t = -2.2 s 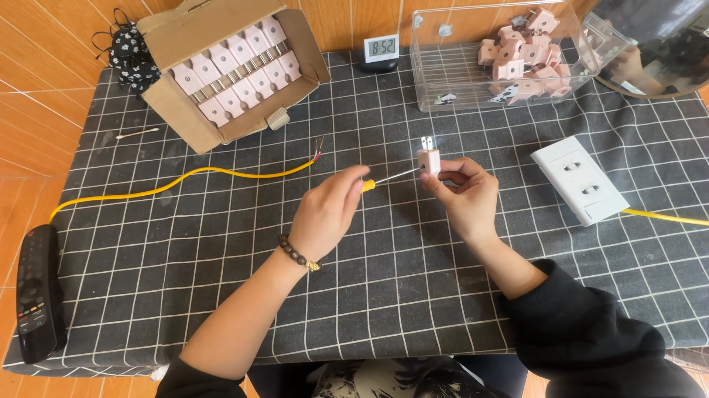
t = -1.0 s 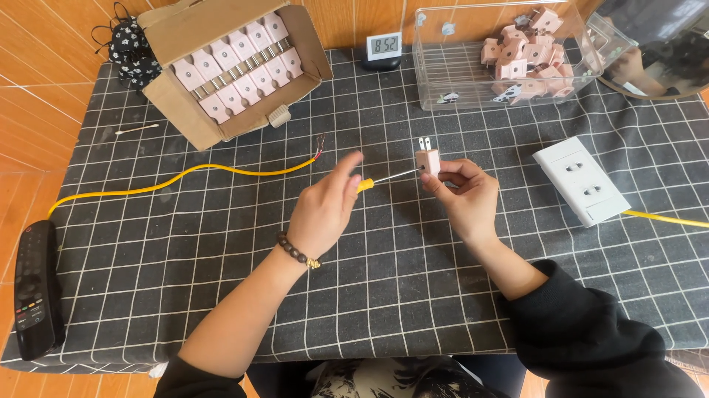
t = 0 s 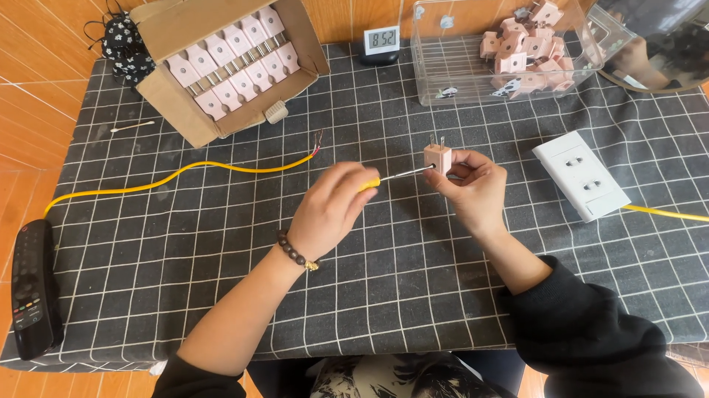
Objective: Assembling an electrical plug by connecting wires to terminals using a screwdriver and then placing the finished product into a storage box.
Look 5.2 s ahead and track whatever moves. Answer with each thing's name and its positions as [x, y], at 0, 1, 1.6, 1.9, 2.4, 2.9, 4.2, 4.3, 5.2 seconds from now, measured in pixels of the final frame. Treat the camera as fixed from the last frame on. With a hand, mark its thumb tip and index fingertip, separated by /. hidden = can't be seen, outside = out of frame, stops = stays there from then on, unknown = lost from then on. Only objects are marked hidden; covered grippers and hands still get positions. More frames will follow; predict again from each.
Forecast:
yellow-handled screwdriver: [377, 181] [382, 187] [380, 190] [380, 187] [378, 186] [373, 178] [368, 181] [368, 181] [432, 151]
pink electrical plug: [438, 158] [441, 162] [441, 162] [442, 162] [440, 163] [443, 149] [301, 88] [281, 58] [295, 59]
left hand: [373, 189]/[379, 174] [376, 193]/[382, 183] [368, 193]/[368, 167] [379, 195]/[389, 176] [380, 191]/[374, 169] [351, 180]/[364, 160] [299, 96]/[294, 88] [281, 63]/[276, 55] [279, 53]/[284, 50]
right hand: [427, 172]/[442, 159] [428, 176]/[448, 170] [429, 178]/[449, 171] [429, 177]/[449, 171] [426, 177]/[449, 173] [436, 160]/[448, 149] [398, 211]/[394, 188] [397, 211]/[392, 195] [424, 197]/[446, 173]

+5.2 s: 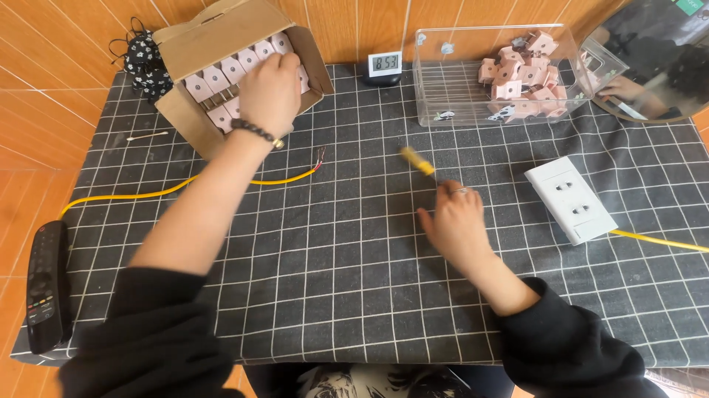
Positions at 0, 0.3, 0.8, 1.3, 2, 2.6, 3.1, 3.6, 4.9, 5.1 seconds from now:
yellow-handled screwdriver: [428, 169] [481, 155] stops
blue cardboard box of plugs: [241, 77] [244, 76] [244, 78] [375, 165] [386, 187] [391, 178] [392, 179] [386, 172] stops
left hand: [288, 73]/[293, 70] [251, 65]/[239, 31] [230, 46]/[226, 27] [359, 128]/[365, 111] [300, 144]/[310, 109] [330, 180]/[326, 136] [313, 162]/[317, 130] [322, 185]/[326, 167] [335, 210]/[329, 208] [337, 207]/[328, 208]
right hand: [420, 212]/[442, 189] [449, 188]/[485, 188] [443, 180]/[461, 156] [465, 143]/[426, 142] [456, 175]/[440, 145] [464, 165]/[451, 142] [456, 162]/[459, 118] [476, 169]/[461, 156] [448, 187]/[451, 183] [452, 183]/[457, 170]

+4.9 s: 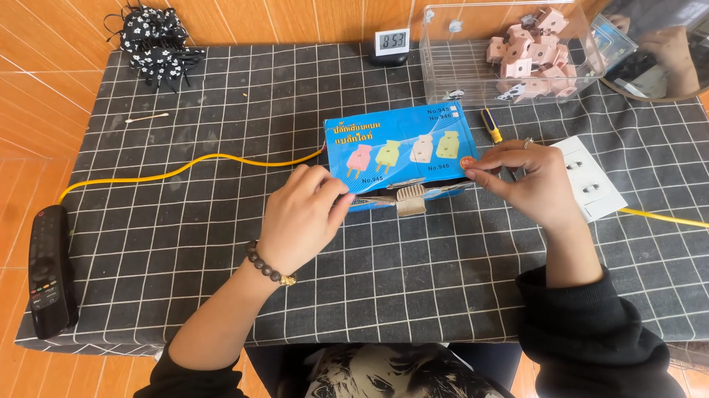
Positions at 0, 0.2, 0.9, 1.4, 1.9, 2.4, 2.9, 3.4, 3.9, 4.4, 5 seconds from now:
left hand: [348, 197]/[341, 195] [350, 194]/[341, 195] [363, 197]/[356, 194] [359, 191]/[351, 188] [359, 191]/[355, 188] [385, 207]/[387, 202] [388, 211]/[396, 203] [388, 209]/[397, 199] [393, 202]/[397, 200] [395, 196]/[394, 189] [392, 193]/[391, 192]
right hand: [464, 172]/[468, 167] [467, 168]/[473, 154] [466, 172]/[474, 158] [467, 175]/[476, 139] [462, 186]/[464, 155] [410, 198]/[417, 188] [411, 192]/[418, 185] [410, 193]/[414, 189] [410, 183]/[416, 180] [409, 199]/[413, 191] [410, 192]/[413, 190]

